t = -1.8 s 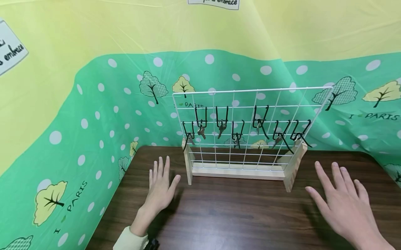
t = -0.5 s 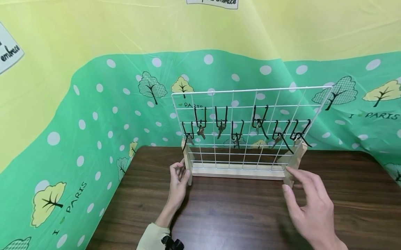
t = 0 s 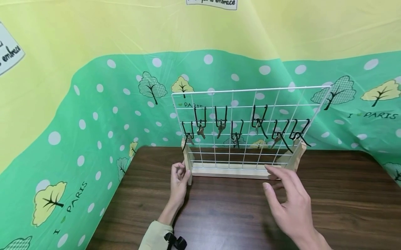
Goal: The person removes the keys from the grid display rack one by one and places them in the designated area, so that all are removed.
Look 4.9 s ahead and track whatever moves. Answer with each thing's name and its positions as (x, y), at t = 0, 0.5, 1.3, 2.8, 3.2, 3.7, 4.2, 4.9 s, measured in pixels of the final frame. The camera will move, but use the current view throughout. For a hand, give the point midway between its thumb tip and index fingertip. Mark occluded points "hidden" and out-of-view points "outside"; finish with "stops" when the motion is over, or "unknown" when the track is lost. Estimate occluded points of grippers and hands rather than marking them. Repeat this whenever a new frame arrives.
right hand: (273, 174) (248, 173) (214, 164) (197, 145) (195, 145) stops

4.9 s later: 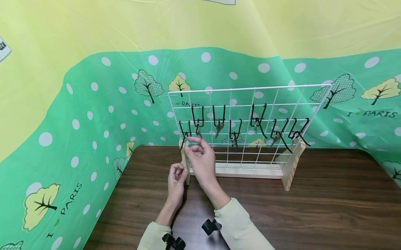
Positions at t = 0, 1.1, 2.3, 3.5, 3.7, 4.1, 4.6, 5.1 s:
silver key: (186, 143) (180, 153) (179, 161) (192, 178) (193, 181) (195, 187) (196, 192) (196, 197)
right hand: (191, 144) (187, 151) (185, 158) (197, 175) (199, 177) (200, 182) (202, 187) (202, 192)

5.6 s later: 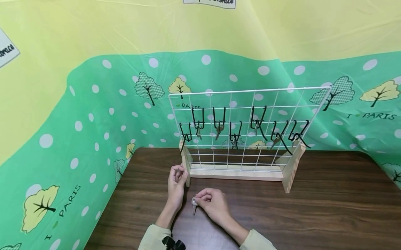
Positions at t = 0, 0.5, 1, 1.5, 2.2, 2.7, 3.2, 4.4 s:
right hand: (201, 201) (202, 201) (201, 203) (200, 203) (199, 205) (198, 208) (198, 204) (203, 180)

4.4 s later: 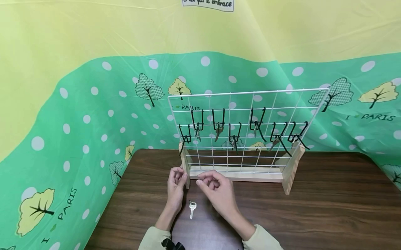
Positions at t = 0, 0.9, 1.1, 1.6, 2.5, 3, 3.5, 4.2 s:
silver key: (197, 135) (197, 135) (197, 135) (197, 135) (197, 136) (197, 140) (197, 141) (197, 147)
right hand: (203, 181) (204, 153) (205, 147) (202, 136) (202, 138) (201, 140) (200, 141) (200, 148)

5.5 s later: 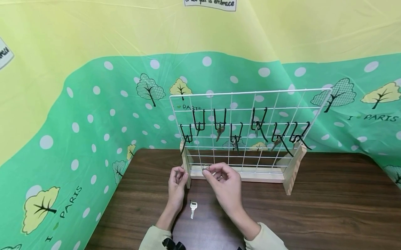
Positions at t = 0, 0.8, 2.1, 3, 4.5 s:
silver key: (206, 172) (208, 185) (204, 202) (204, 205) (204, 211)
right hand: (211, 172) (215, 182) (210, 199) (211, 203) (213, 207)

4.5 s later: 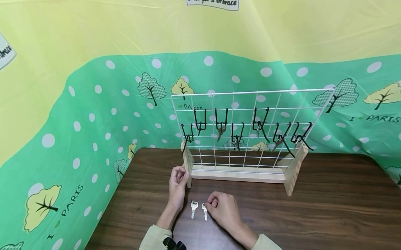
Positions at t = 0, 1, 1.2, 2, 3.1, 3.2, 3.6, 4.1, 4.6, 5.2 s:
silver key: (222, 130) (222, 130) (222, 130) (222, 130) (222, 130) (222, 130) (222, 130) (222, 130) (222, 130) (218, 139)
right hand: (214, 206) (216, 204) (217, 204) (215, 200) (224, 165) (224, 162) (225, 153) (224, 146) (223, 142) (221, 143)

